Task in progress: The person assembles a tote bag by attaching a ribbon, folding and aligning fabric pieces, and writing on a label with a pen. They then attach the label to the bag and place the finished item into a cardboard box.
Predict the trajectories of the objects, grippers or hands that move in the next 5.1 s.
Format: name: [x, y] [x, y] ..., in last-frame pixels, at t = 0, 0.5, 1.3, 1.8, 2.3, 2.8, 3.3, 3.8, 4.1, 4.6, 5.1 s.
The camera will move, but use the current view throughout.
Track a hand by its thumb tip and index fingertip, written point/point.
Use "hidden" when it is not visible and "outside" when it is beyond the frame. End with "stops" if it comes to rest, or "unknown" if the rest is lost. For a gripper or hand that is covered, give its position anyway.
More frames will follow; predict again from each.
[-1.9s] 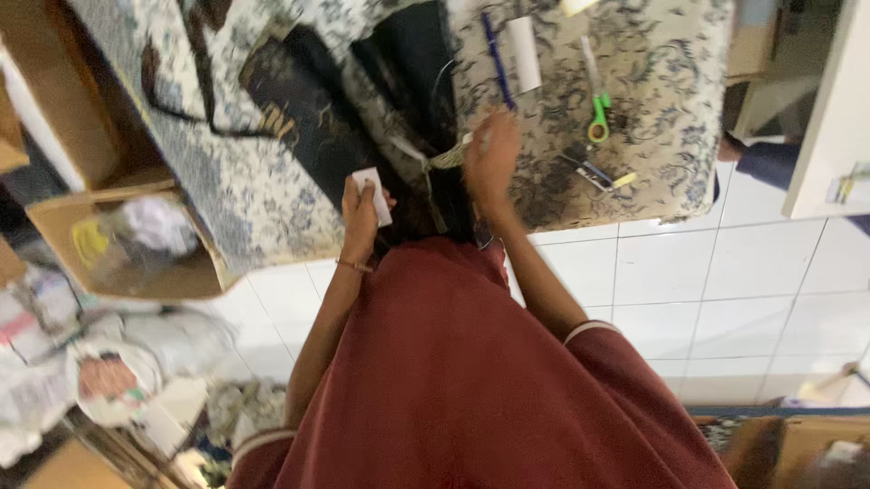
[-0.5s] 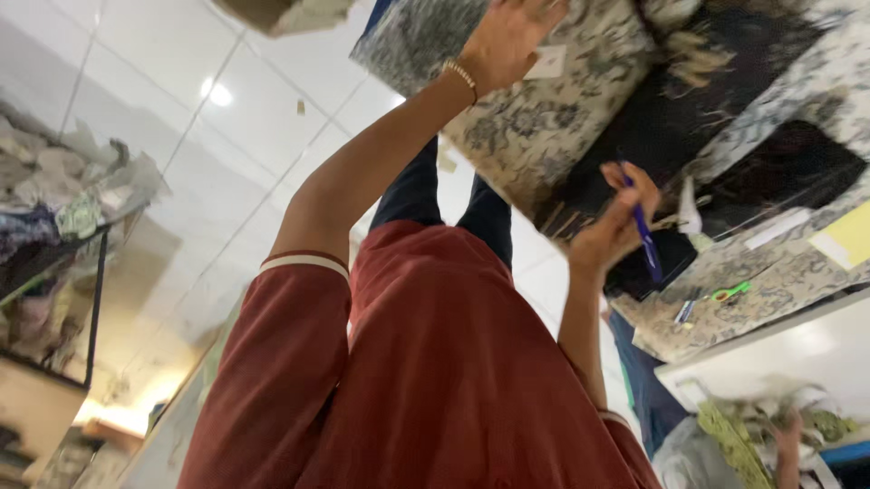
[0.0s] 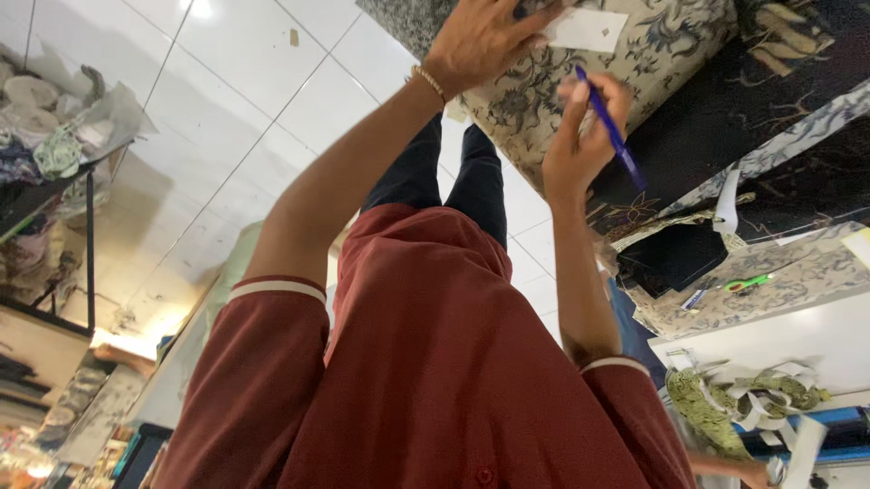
blue ballpoint pen: [610, 128] [604, 63] [603, 65] [581, 51] [572, 56] [580, 48] [582, 43] [582, 47] [581, 44] [580, 39] [582, 47]
white paper label with markings: [585, 29] [589, 13] [602, 16] [589, 12] stops
right hand: [580, 86]/[583, 78] [585, 32]/[582, 20] [607, 41]/[611, 16] [583, 27]/[588, 4] [564, 26]/[568, 13] [560, 9]/[564, 6] [564, 6]/[566, 4] stops

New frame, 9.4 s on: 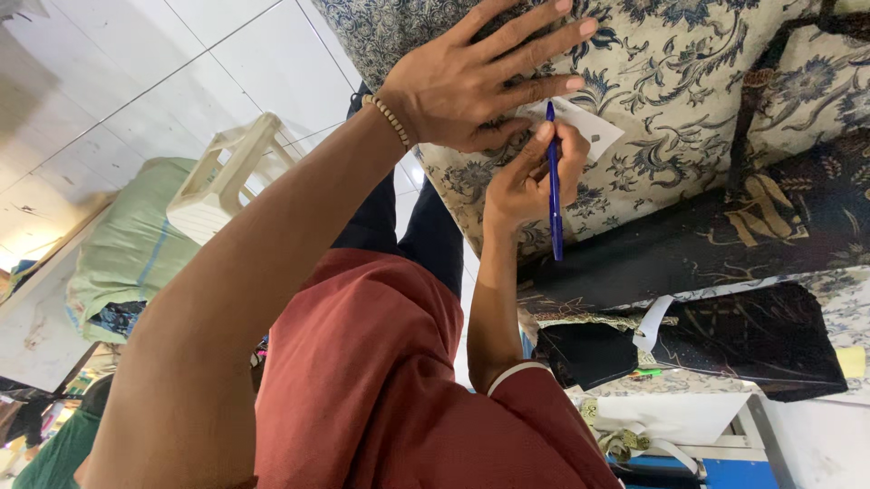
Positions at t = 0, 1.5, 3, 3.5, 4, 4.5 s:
blue ballpoint pen: [555, 181] [502, 184] [675, 442] [694, 351] [679, 345] [662, 458]
white paper label with markings: [576, 125] outside hidden hidden hidden hidden
narrow white paper strip: hidden hidden [732, 344] [732, 344] [704, 335] [715, 447]
black fabric bundle tied with ribbon: [691, 342] [691, 342] [691, 342] [680, 309] [682, 260] [679, 311]
left hand: [504, 132]/[567, 80] outside [631, 334]/[652, 306] [657, 330]/[680, 279] [705, 280]/[683, 222] [689, 397]/[718, 346]
right hand: [551, 124]/[554, 123] [519, 167]/[560, 149] [698, 449]/[716, 455] [701, 346]/[720, 360] [679, 340]/[693, 349] [697, 452]/[686, 460]

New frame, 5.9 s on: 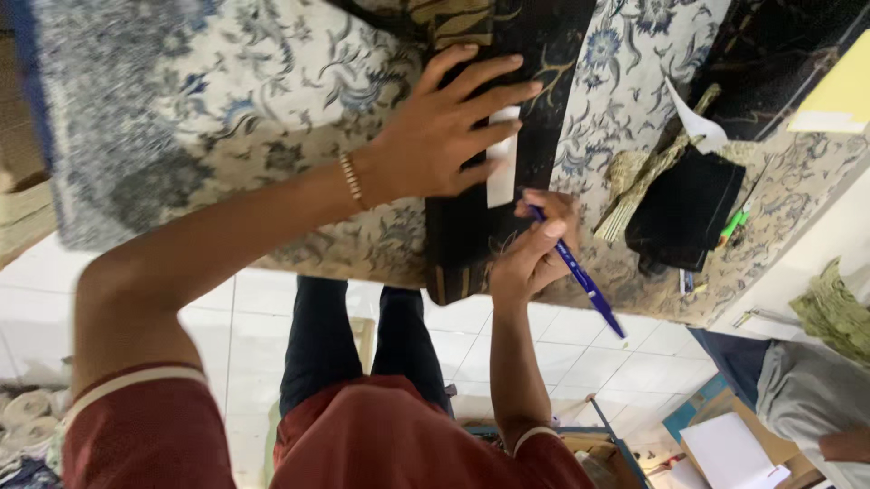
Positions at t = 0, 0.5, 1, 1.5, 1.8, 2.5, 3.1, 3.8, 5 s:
blue ballpoint pen: [575, 269] [564, 220] [550, 223] [546, 232] [550, 229] [550, 222] [553, 218] [554, 225] [561, 226]
left hand: [499, 163]/[508, 126] [499, 207]/[539, 119] [490, 217]/[534, 119] [489, 216]/[535, 121] [493, 218]/[534, 124] [491, 220]/[533, 120] [492, 216]/[535, 116] [493, 216]/[537, 116] [498, 208]/[536, 118]
right hand: [563, 217]/[536, 189] [521, 183]/[529, 185] [506, 184]/[517, 185] [504, 190]/[512, 189] [507, 187]/[515, 187] [504, 180]/[513, 181] [506, 175]/[516, 177] [509, 182]/[517, 183] [518, 180]/[526, 183]

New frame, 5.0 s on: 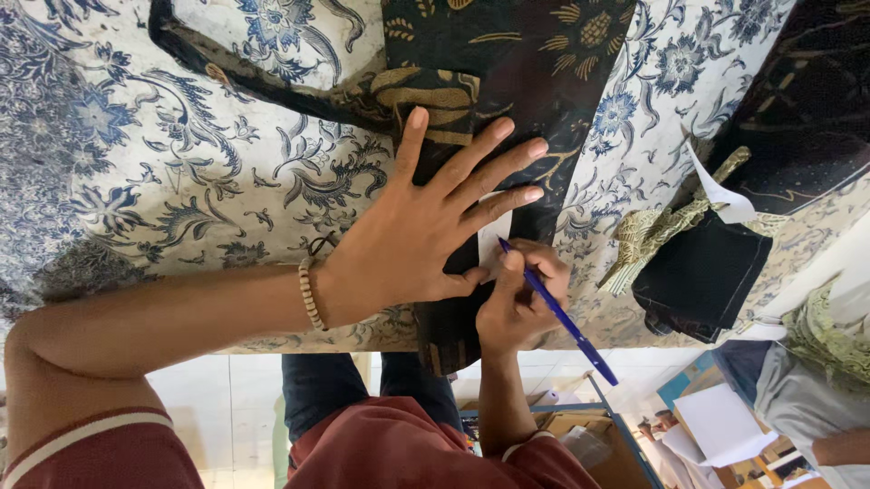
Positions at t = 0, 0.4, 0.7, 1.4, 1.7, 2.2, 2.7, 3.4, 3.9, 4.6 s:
blue ballpoint pen: [557, 311] [554, 312] [557, 312] [564, 318] [569, 320] [557, 303] [560, 304] [555, 298] [564, 298] [562, 292]
narrow white paper strip: [493, 234] [495, 233] [499, 231] [498, 239] [500, 232] [497, 228] [497, 222] [502, 214] [501, 213] [508, 208]
left hand: [488, 282]/[539, 190] [494, 280]/[543, 189] [492, 284]/[545, 188] [495, 283]/[544, 193] [507, 273]/[543, 198] [497, 265]/[542, 188] [493, 253]/[537, 178] [498, 250]/[540, 172] [491, 250]/[538, 173] [498, 243]/[546, 164]
right hand: [514, 252]/[522, 253] [511, 249]/[522, 252] [514, 249]/[525, 252] [521, 260]/[529, 265] [527, 271]/[531, 270] [509, 251]/[522, 251] [513, 251]/[521, 252] [506, 241]/[518, 242] [517, 235]/[527, 240] [520, 229]/[531, 234]

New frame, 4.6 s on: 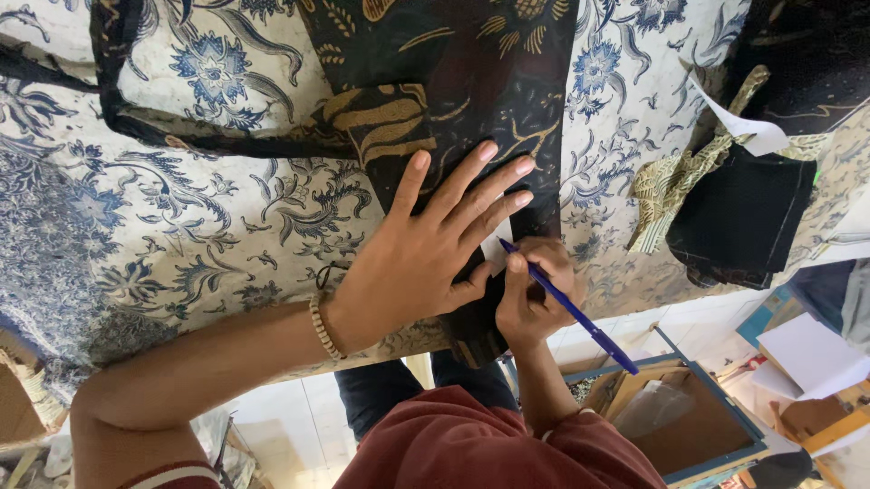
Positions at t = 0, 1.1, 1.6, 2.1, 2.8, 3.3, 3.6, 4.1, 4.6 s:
blue ballpoint pen: [567, 306] [589, 307] [585, 310] [580, 315] [588, 312] [597, 310] [602, 316] [599, 318] [651, 280]
narrow white paper strip: [495, 235] [505, 232] [504, 232] [502, 232] [506, 226] [512, 222] [520, 216] [518, 215] [518, 237]
left hand: [494, 269]/[521, 188] [495, 264]/[527, 189] [502, 271]/[528, 190] [501, 265]/[528, 187] [501, 261]/[530, 180] [512, 260]/[539, 179] [519, 255]/[541, 174] [516, 254]/[539, 172] [524, 273]/[545, 186]
right hand: [514, 251]/[526, 253] [529, 262]/[537, 261] [523, 271]/[535, 262] [526, 256]/[540, 256] [522, 260]/[533, 266] [532, 262]/[547, 260] [537, 254]/[553, 256] [537, 256]/[556, 255] [631, 265]/[599, 270]

